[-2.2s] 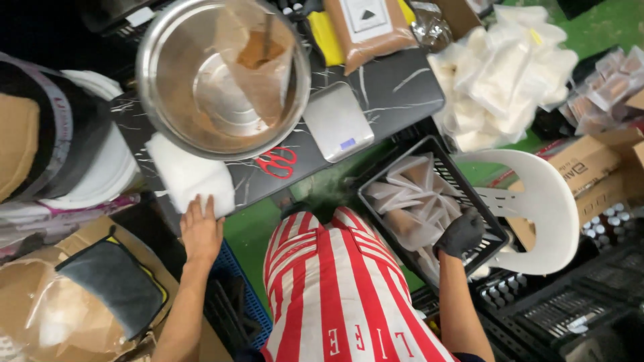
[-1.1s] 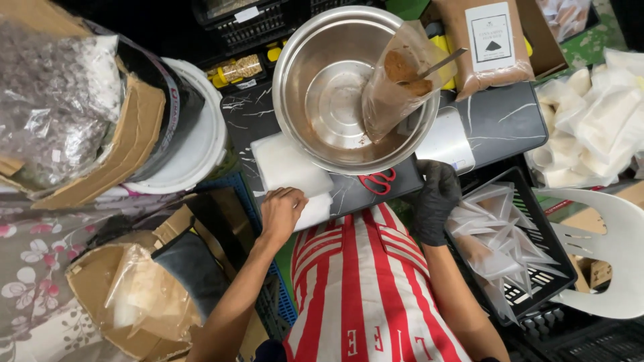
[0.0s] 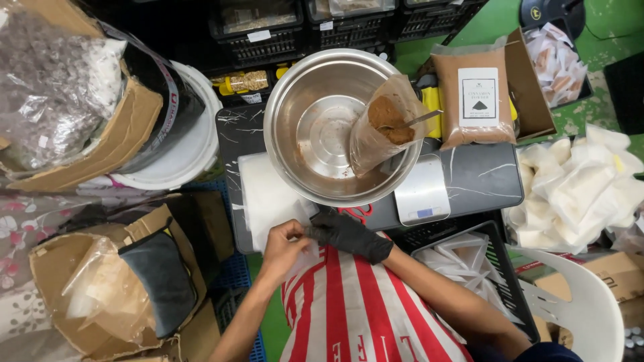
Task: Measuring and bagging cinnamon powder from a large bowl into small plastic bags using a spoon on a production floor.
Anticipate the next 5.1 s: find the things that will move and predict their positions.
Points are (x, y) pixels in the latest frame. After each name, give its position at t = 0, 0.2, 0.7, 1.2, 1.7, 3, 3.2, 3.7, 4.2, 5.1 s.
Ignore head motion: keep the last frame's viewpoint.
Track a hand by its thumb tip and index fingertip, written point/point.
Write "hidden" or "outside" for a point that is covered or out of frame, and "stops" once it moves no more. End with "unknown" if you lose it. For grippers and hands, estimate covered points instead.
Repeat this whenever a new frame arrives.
small translucent plastic bag: (294, 223) (301, 222) (304, 214) (297, 203) (284, 187) (346, 121) (349, 139) (345, 160) (339, 165) (344, 174)
left hand: (310, 240)/(310, 236) (323, 238)/(320, 242) (324, 246)/(320, 242) (315, 245)/(315, 237) (298, 220)/(296, 231) (354, 187)/(373, 164) (364, 183)/(348, 146) (310, 140)/(297, 131) (300, 154)/(291, 141) (301, 162)/(296, 166)
right hand: (311, 232)/(307, 223) (321, 229)/(317, 227) (322, 236)/(320, 225) (322, 239)/(319, 229) (313, 216)/(317, 226) (369, 169)/(359, 167) (380, 186)/(388, 147) (386, 203)/(387, 165) (380, 224)/(383, 184) (379, 205)/(389, 182)

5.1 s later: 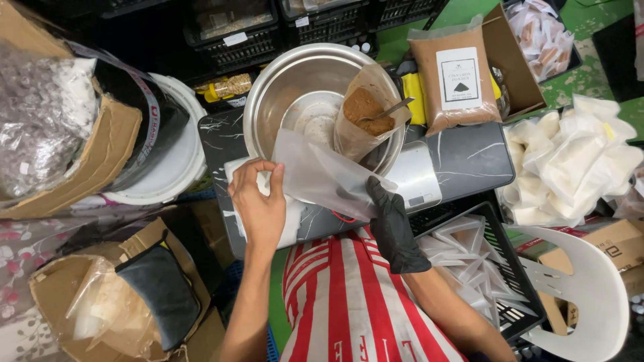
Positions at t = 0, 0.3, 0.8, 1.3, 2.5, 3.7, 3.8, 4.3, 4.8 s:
small translucent plastic bag: (327, 174) (337, 174) (319, 244) (315, 192) (305, 154) (342, 128) (336, 130) (325, 137) (320, 130)
metal spoon: (391, 110) (391, 110) (391, 110) (391, 110) (404, 109) (392, 108) (424, 96) (381, 115) (403, 117)
left hand: (280, 167)/(276, 171) (282, 171)/(287, 179) (354, 250)/(371, 222) (314, 177)/(331, 140) (328, 176)/(303, 128) (355, 159)/(343, 100) (350, 159)/(334, 102) (340, 161)/(324, 115) (339, 155)/(316, 104)
right hand: (367, 201)/(376, 178) (388, 174)/(379, 194) (338, 237)/(341, 223) (383, 126)/(399, 81) (419, 86)/(413, 102) (407, 106)/(397, 115) (454, 80)/(436, 94) (378, 112)/(377, 115) (428, 103)/(414, 111)

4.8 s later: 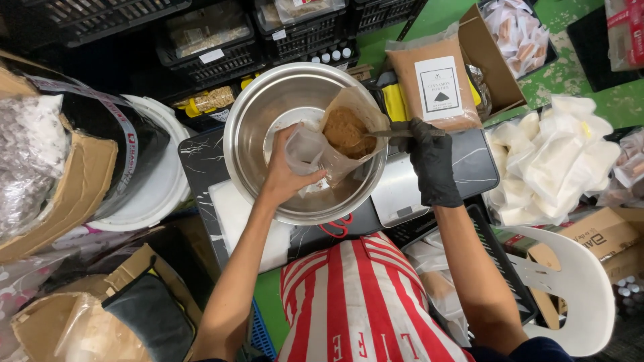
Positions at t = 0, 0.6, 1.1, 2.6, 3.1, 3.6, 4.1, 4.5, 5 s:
small translucent plastic bag: (305, 151) (310, 144) (327, 150) (306, 142) (329, 146) (308, 152) stops
metal spoon: (387, 134) (404, 128) (354, 165) (400, 138) (340, 166) (388, 147) (369, 123) (382, 136) (380, 137)
left hand: (326, 175)/(299, 125) (322, 176)/(311, 121) (339, 182)/(330, 121) (321, 171)/(299, 117) (333, 177)/(324, 120) (327, 178)/(301, 127) (321, 182)/(294, 134) (322, 178)/(293, 129) (326, 179)/(298, 128)
right hand: (411, 118)/(398, 126) (441, 109)/(427, 115) (356, 169)/(355, 164) (429, 126)/(410, 138) (349, 179)/(347, 174) (399, 123)/(396, 142) (376, 111)/(370, 121) (401, 129)/(395, 136) (400, 123)/(392, 132)

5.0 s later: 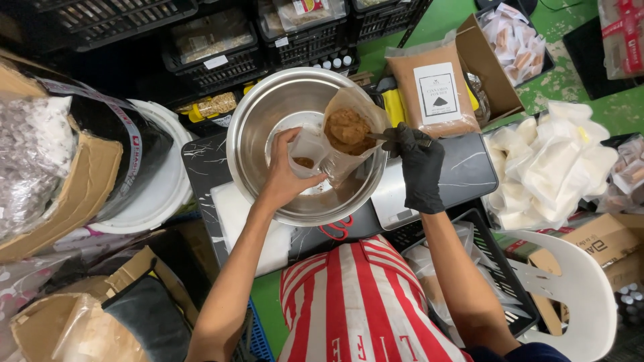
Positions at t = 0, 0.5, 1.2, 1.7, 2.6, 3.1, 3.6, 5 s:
small translucent plastic bag: (307, 155) (311, 147) (323, 150) (308, 160) (305, 155) (307, 155) (313, 141) (308, 157)
metal spoon: (380, 137) (398, 128) (356, 153) (381, 125) (391, 134) (387, 132) (401, 130) (360, 119)
left hand: (328, 178)/(300, 129) (324, 174)/(303, 124) (338, 180)/(318, 127) (326, 182)/(297, 138) (326, 178)/(296, 131) (328, 180)/(299, 131) (322, 168)/(304, 116) (326, 175)/(298, 132)
right hand: (400, 124)/(392, 133) (425, 107)/(407, 122) (360, 162)/(358, 160) (377, 110)/(379, 127) (411, 126)/(402, 130) (409, 120)/(401, 127) (431, 108)/(415, 122) (366, 108)/(363, 122)

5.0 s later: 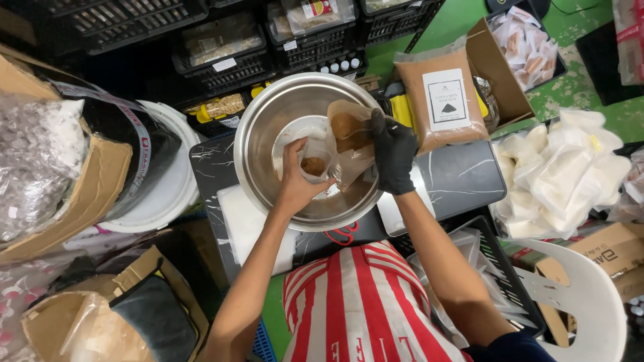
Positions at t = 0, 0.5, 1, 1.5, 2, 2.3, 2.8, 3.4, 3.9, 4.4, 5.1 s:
small translucent plastic bag: (316, 162) (317, 155) (324, 146) (333, 155) (321, 161) (319, 161) (318, 159) (320, 146) (322, 155) (312, 158) (312, 169)
metal spoon: (369, 125) (386, 139) (408, 152) (351, 175) (383, 141) (374, 130) (393, 141) (397, 150) (332, 175) (383, 169) (366, 176)
left hand: (334, 180)/(307, 137) (336, 178)/(309, 132) (329, 177)/(318, 122) (342, 182)/(326, 128) (340, 180)/(312, 134) (337, 179)/(307, 135) (336, 179)/(309, 132) (329, 172)/(314, 120) (343, 177)/(313, 130) (333, 175)/(300, 130) (327, 187)/(307, 142)
right hand: (376, 114)/(372, 128) (413, 132)/(397, 145) (439, 137)/(414, 152) (355, 192)/(361, 181) (384, 126)/(383, 148) (376, 120)/(374, 131) (417, 139)/(404, 142) (432, 140)/(414, 148) (337, 183)/(357, 184) (383, 190)/(379, 176) (375, 201)/(375, 183)

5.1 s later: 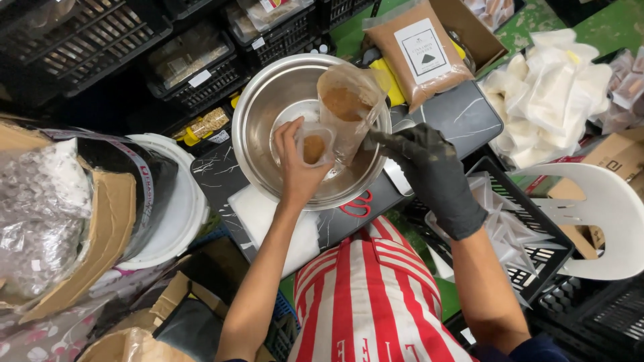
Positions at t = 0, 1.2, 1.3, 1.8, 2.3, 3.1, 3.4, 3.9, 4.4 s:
small translucent plastic bag: (315, 146) (441, 142) (434, 143) (437, 144) (437, 144) (437, 144) (441, 143) (383, 155) (335, 135)
metal spoon: (370, 131) (589, 107) (575, 104) (390, 97) (402, 90) (400, 80) (401, 79) (397, 84) (397, 84)
left hand: (334, 160)/(303, 120) (452, 159)/(439, 115) (448, 167)/(427, 118) (336, 145)/(319, 142) (332, 142)/(322, 134) (446, 182)/(410, 123) (449, 162)/(429, 119) (410, 167)/(351, 123) (355, 151)/(310, 110)
right hand: (385, 152)/(380, 135) outside outside/(616, 112) (399, 94)/(395, 91) (411, 63)/(400, 84) (422, 49)/(403, 67) (423, 51)/(405, 67) (419, 56)/(400, 68) (415, 59)/(403, 73)

